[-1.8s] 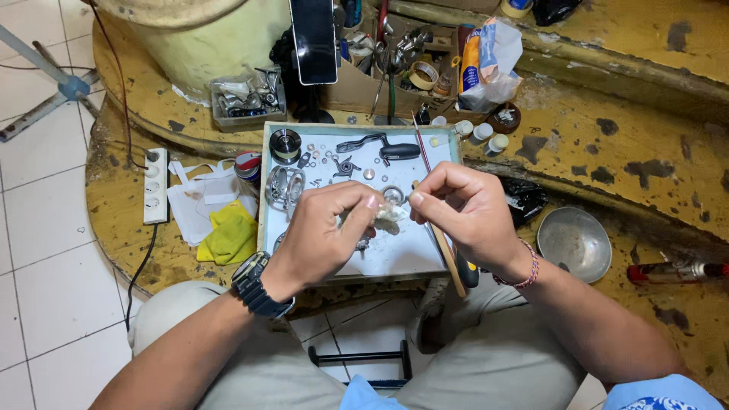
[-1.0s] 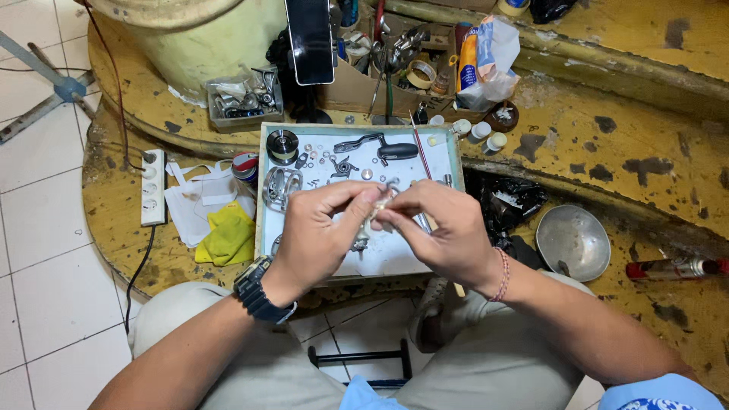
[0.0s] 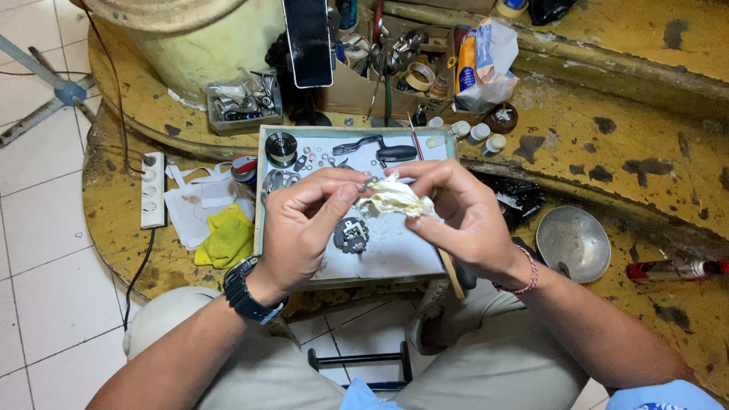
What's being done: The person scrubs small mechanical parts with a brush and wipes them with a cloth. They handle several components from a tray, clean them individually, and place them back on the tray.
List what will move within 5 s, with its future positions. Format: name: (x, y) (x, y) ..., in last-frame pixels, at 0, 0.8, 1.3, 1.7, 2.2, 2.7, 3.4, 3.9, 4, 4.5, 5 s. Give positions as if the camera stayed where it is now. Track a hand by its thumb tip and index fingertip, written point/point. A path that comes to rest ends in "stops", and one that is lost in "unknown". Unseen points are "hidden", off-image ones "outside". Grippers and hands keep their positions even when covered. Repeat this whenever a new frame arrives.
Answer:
crumpled stained white cloth: (396, 199) (405, 207) (427, 188) (414, 194) (389, 200) (416, 200) (418, 186) (420, 182) (427, 180) (412, 216) (420, 205)
small metal reel part: (370, 184) (382, 210) (368, 211) (373, 210) (379, 210) (382, 207) (388, 208) (389, 201) (381, 194) (380, 207) (380, 204)
left hand: (351, 187)/(365, 197) (372, 202)/(387, 223) (356, 194)/(360, 205) (389, 218)/(391, 226) (380, 207)/(390, 210) (376, 199)/(383, 207) (385, 209)/(387, 221) (380, 201)/(372, 167) (376, 200)/(376, 166) (382, 219)/(389, 187) (367, 215)/(374, 156)
right hand: (405, 220)/(413, 199) (399, 210)/(391, 212) (407, 187)/(419, 177) (402, 192)/(408, 186) (401, 199)/(384, 198) (408, 200)/(400, 193) (401, 181)/(390, 182) (399, 179)/(391, 174) (411, 184)/(410, 168) (393, 200)/(378, 200) (393, 196)/(384, 193)

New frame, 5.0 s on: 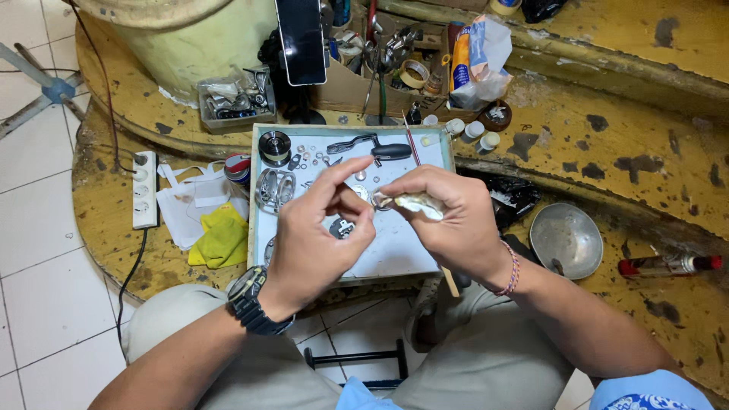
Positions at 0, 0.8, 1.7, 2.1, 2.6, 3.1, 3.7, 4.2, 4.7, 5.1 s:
crumpled stained white cloth: (417, 205) (395, 233) (417, 207) (370, 226) (422, 207) (397, 202) (403, 190) (413, 183) (396, 201) (431, 211)
small metal reel part: (377, 204) (369, 200) (388, 235) (369, 209) (368, 205) (373, 213) (371, 207) (372, 198) (372, 205) (365, 202)
left hand: (364, 215)/(371, 156) (356, 187)/(364, 190) (387, 216)/(394, 228) (362, 197)/(370, 199) (359, 187)/(364, 189) (372, 196)/(376, 193) (362, 183)/(375, 190) (368, 204)/(376, 216) (376, 214)/(378, 227) (361, 202)/(366, 215)
right hand: (389, 197)/(381, 194) (379, 226)/(369, 217) (404, 201)/(393, 199) (388, 244)/(375, 238) (416, 206)/(406, 199) (377, 206)/(377, 185) (393, 185)/(392, 196) (397, 180)/(396, 187) (386, 196)/(379, 199) (414, 177)/(395, 178)

